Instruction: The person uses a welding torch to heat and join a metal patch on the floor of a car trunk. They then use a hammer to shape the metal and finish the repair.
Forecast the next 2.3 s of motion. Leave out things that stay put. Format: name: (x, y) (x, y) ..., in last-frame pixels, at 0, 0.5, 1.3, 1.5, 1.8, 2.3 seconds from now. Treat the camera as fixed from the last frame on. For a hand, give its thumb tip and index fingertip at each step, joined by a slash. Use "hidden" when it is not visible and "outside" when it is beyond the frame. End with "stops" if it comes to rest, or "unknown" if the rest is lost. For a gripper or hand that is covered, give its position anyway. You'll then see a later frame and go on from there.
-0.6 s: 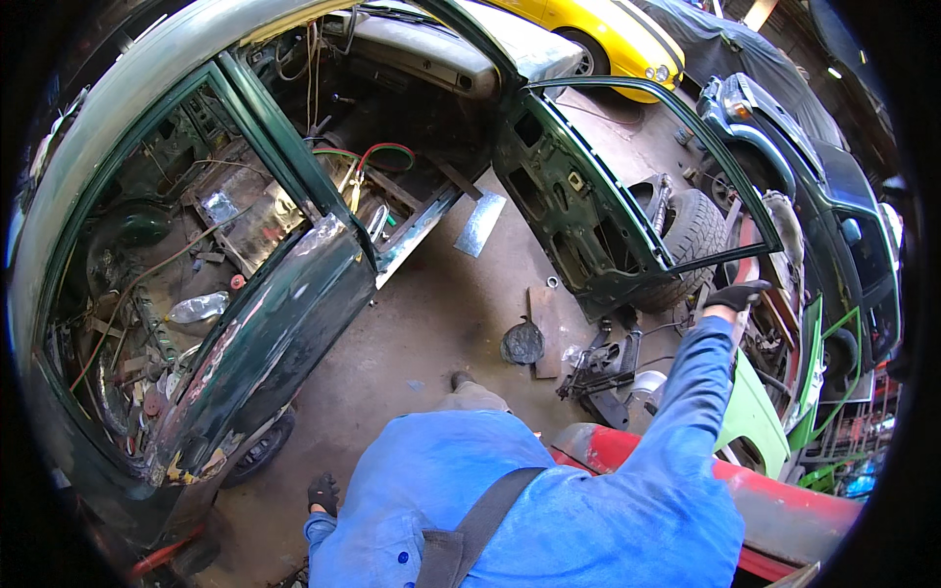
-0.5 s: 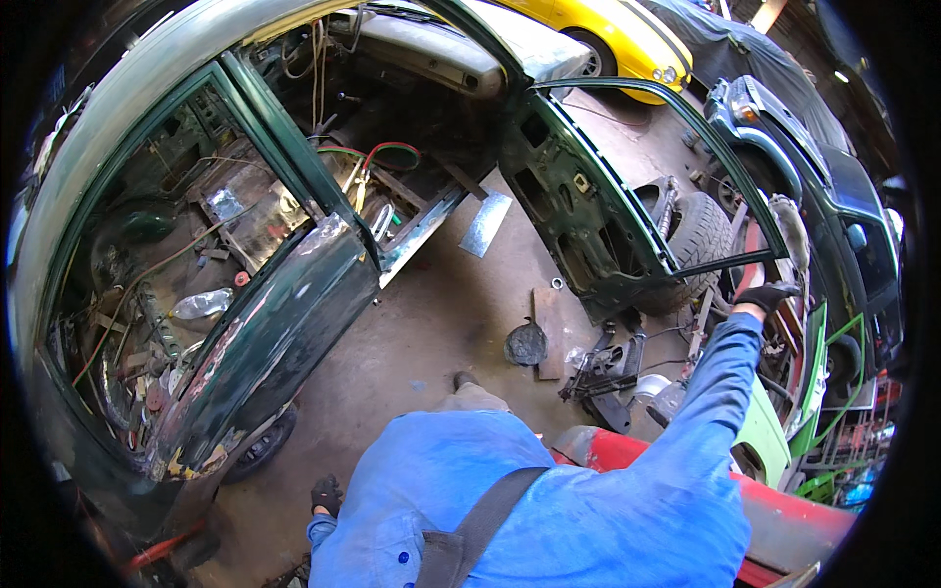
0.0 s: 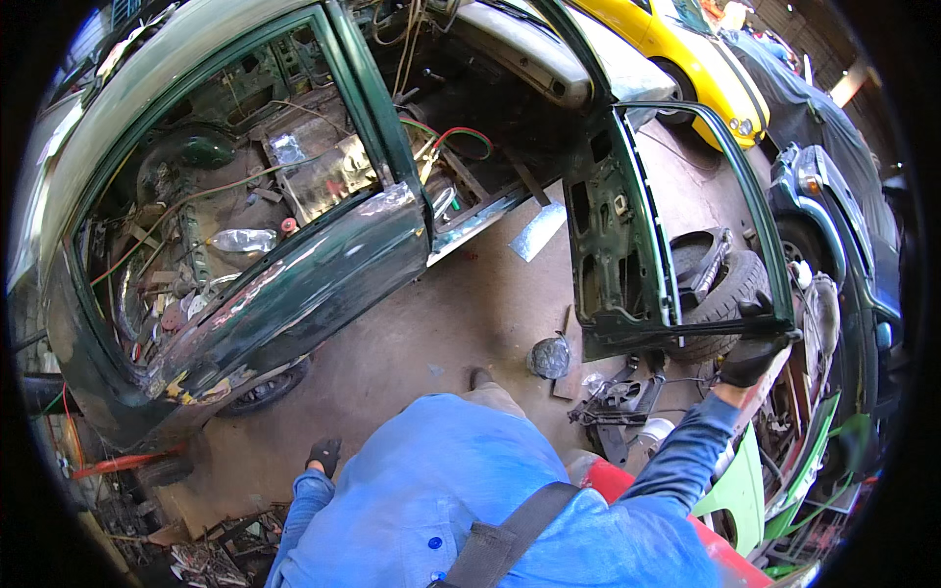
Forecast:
dark green car door: (647, 235) (568, 176) (532, 136) (523, 143) (519, 141) (517, 133)
left hand: (340, 446)/(340, 442) (351, 439)/(353, 433) (354, 448)/(354, 444) (352, 443)/(352, 439) (353, 450)/(351, 445) (391, 463)/(387, 461)
right hand: (792, 323)/(772, 289) (503, 131)/(499, 118) (384, 63)/(397, 45) (380, 67)/(393, 52) (382, 86)/(396, 63) (436, 174)/(429, 147)

